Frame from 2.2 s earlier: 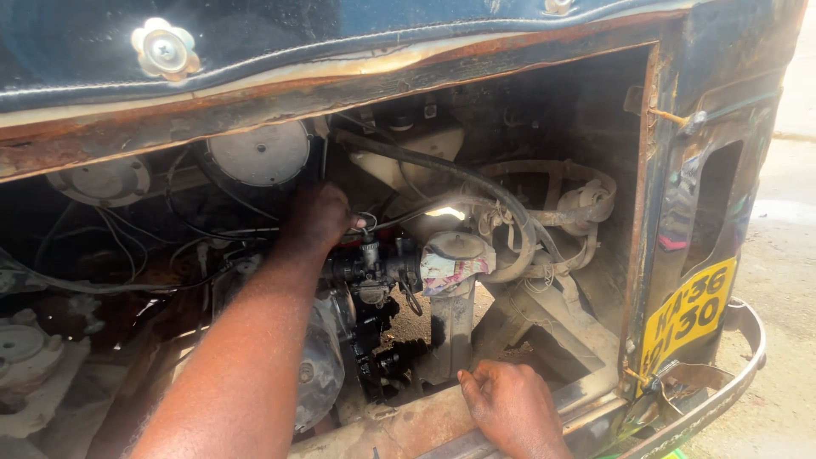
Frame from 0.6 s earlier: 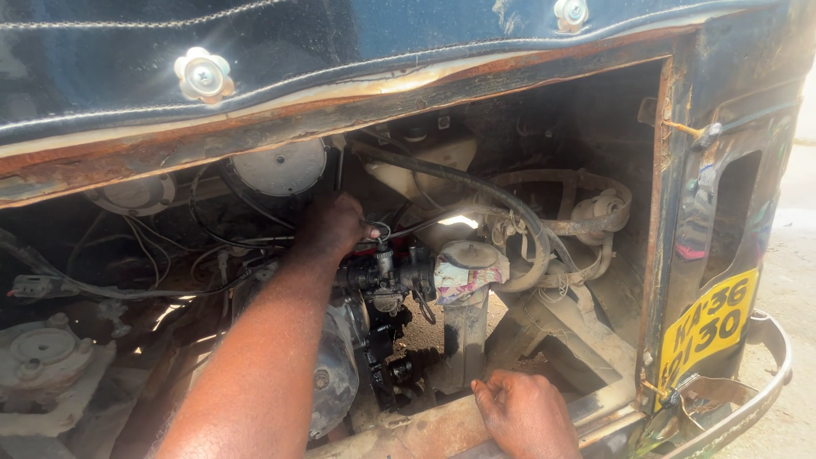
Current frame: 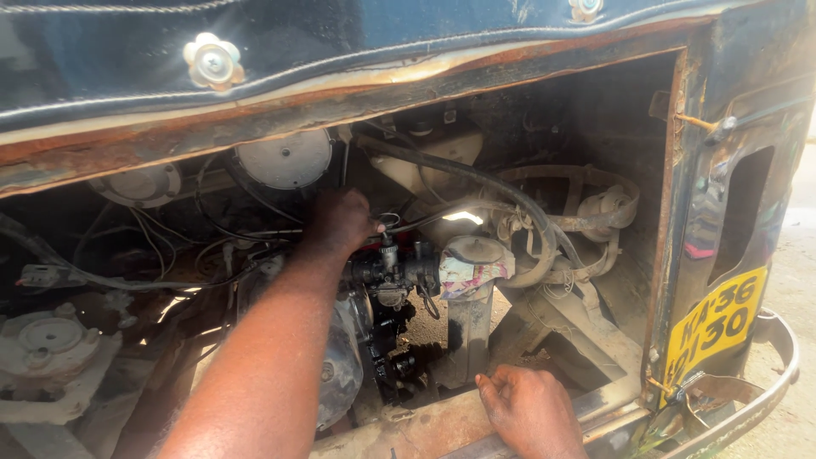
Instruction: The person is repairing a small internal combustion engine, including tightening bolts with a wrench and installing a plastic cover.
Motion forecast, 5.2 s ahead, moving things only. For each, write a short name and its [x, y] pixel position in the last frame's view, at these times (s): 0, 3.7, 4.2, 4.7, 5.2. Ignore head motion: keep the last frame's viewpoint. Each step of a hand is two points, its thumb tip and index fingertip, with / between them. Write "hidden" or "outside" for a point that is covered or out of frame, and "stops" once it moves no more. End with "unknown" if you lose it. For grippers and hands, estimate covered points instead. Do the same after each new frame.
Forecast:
left hand: [383, 232]/[359, 223] [378, 215]/[357, 199] stops

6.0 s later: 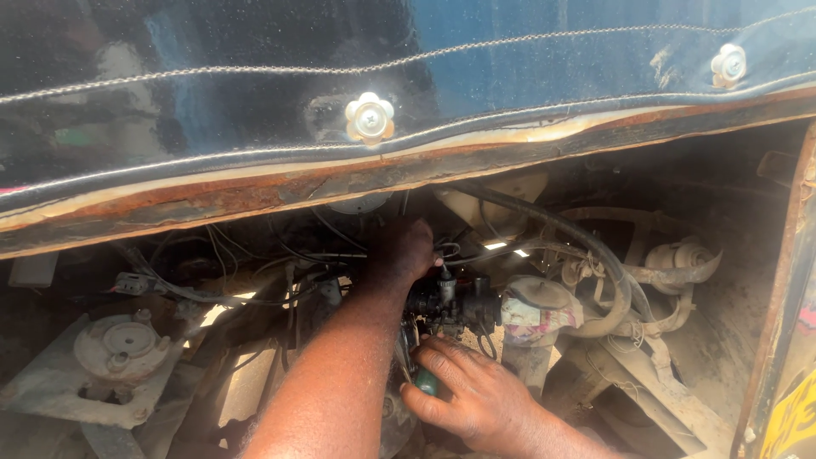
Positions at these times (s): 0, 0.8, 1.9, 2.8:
right hand: [424, 406]/[409, 389] [419, 420]/[390, 375] [421, 413]/[393, 385] [422, 406]/[392, 387]

